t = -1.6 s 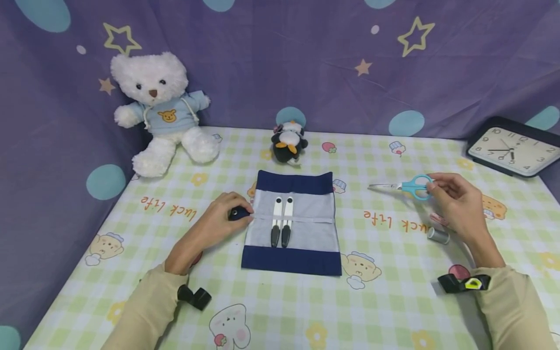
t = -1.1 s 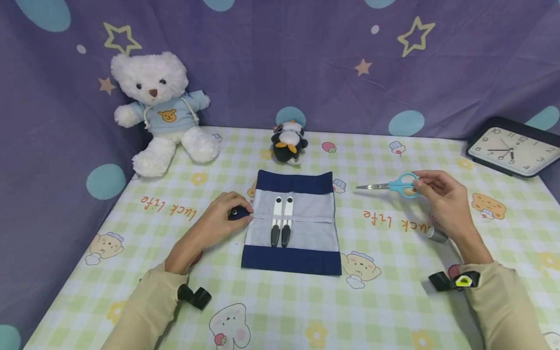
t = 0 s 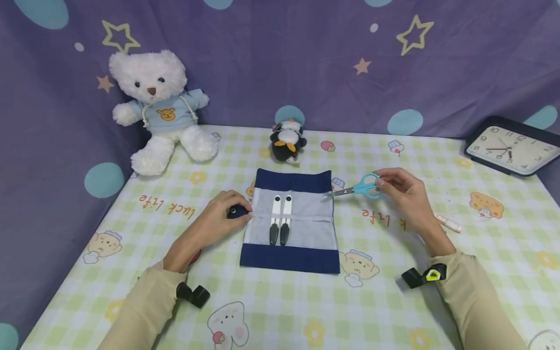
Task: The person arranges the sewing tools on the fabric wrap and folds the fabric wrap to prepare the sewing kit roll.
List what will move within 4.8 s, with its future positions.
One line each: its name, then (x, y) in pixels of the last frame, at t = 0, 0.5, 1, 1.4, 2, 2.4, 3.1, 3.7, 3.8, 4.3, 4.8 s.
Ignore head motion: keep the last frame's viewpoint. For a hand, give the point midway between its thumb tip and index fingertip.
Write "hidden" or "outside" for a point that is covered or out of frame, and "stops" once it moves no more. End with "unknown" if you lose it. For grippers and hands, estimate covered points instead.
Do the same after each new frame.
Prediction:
blue-handled scissors: (355, 190) (338, 192) (328, 192) (321, 194) (316, 196) (314, 199) (306, 207) (303, 214) stops
right hand: (370, 178) (350, 177) (337, 175) (326, 173) (316, 174) (312, 175) (300, 183) (293, 192) stops

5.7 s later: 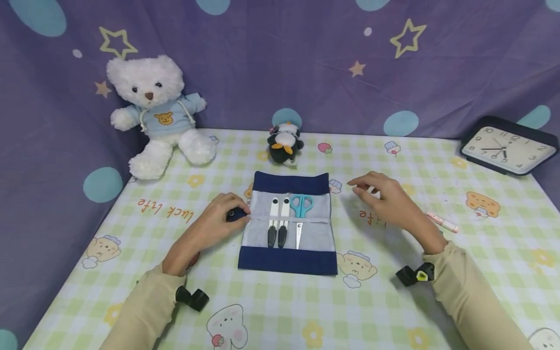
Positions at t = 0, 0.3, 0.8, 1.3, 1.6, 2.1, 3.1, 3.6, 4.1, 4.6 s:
gray thread spool: (432, 233) (432, 233) (432, 233) (433, 233) (433, 233) (426, 229) (369, 214) (346, 209) (329, 207) (322, 208)
left hand: (244, 216) (247, 212) (263, 214) (278, 216) (285, 217) (296, 219) (304, 222) stops
right hand: (345, 187) (381, 191) (419, 210) (436, 229) (434, 234) (427, 230) (369, 211) (345, 208) (328, 204) (319, 206)

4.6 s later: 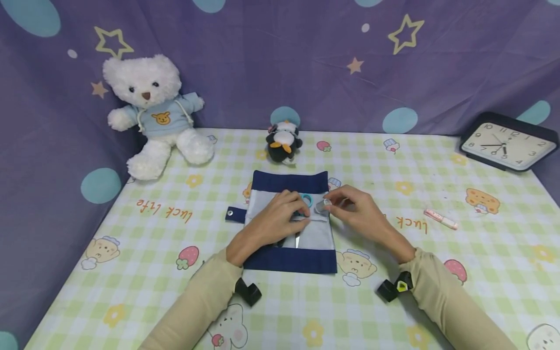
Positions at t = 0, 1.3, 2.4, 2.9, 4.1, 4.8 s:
gray thread spool: (321, 207) (319, 210) (318, 210) (318, 211) (318, 216) (318, 218)

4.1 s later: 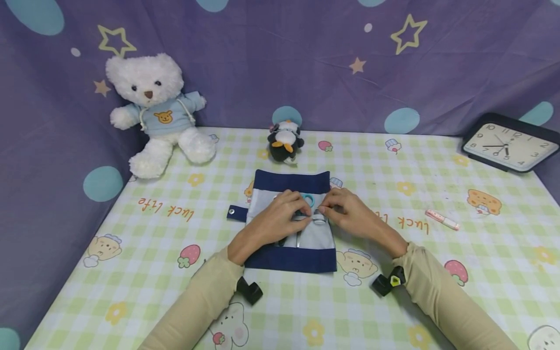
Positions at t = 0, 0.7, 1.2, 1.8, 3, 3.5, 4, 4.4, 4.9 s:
right hand: (314, 212) (313, 213) (314, 211) (346, 202) (448, 215) (448, 223) (448, 225) (448, 223) (448, 220)

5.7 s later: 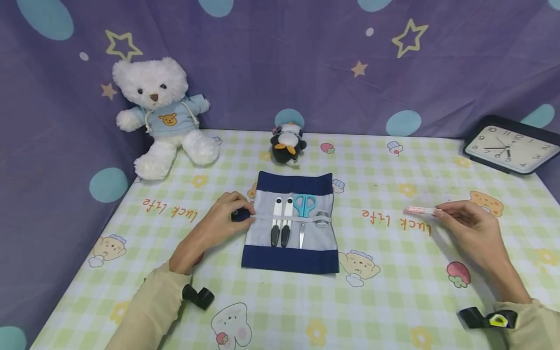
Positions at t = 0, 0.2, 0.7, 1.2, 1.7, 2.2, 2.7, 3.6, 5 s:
pink and white tube: (423, 211) (414, 209) (386, 200) (366, 199) (344, 195) (325, 189) (303, 189) (276, 194) (267, 201)
right hand: (431, 211) (422, 208) (393, 199) (372, 196) (350, 191) (329, 186) (305, 183) (277, 188) (263, 191)

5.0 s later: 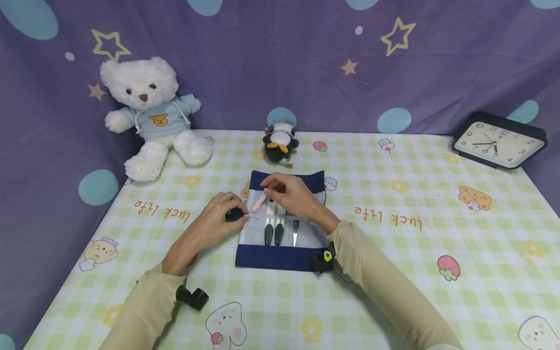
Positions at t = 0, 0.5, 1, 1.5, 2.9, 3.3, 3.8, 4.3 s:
pink and white tube: (260, 200) (259, 200) (258, 200) (256, 201) (255, 202) (255, 203) (255, 205) (252, 209)
right hand: (256, 190) (255, 190) (252, 190) (253, 190) (247, 194) (248, 194) (249, 195) (246, 198)

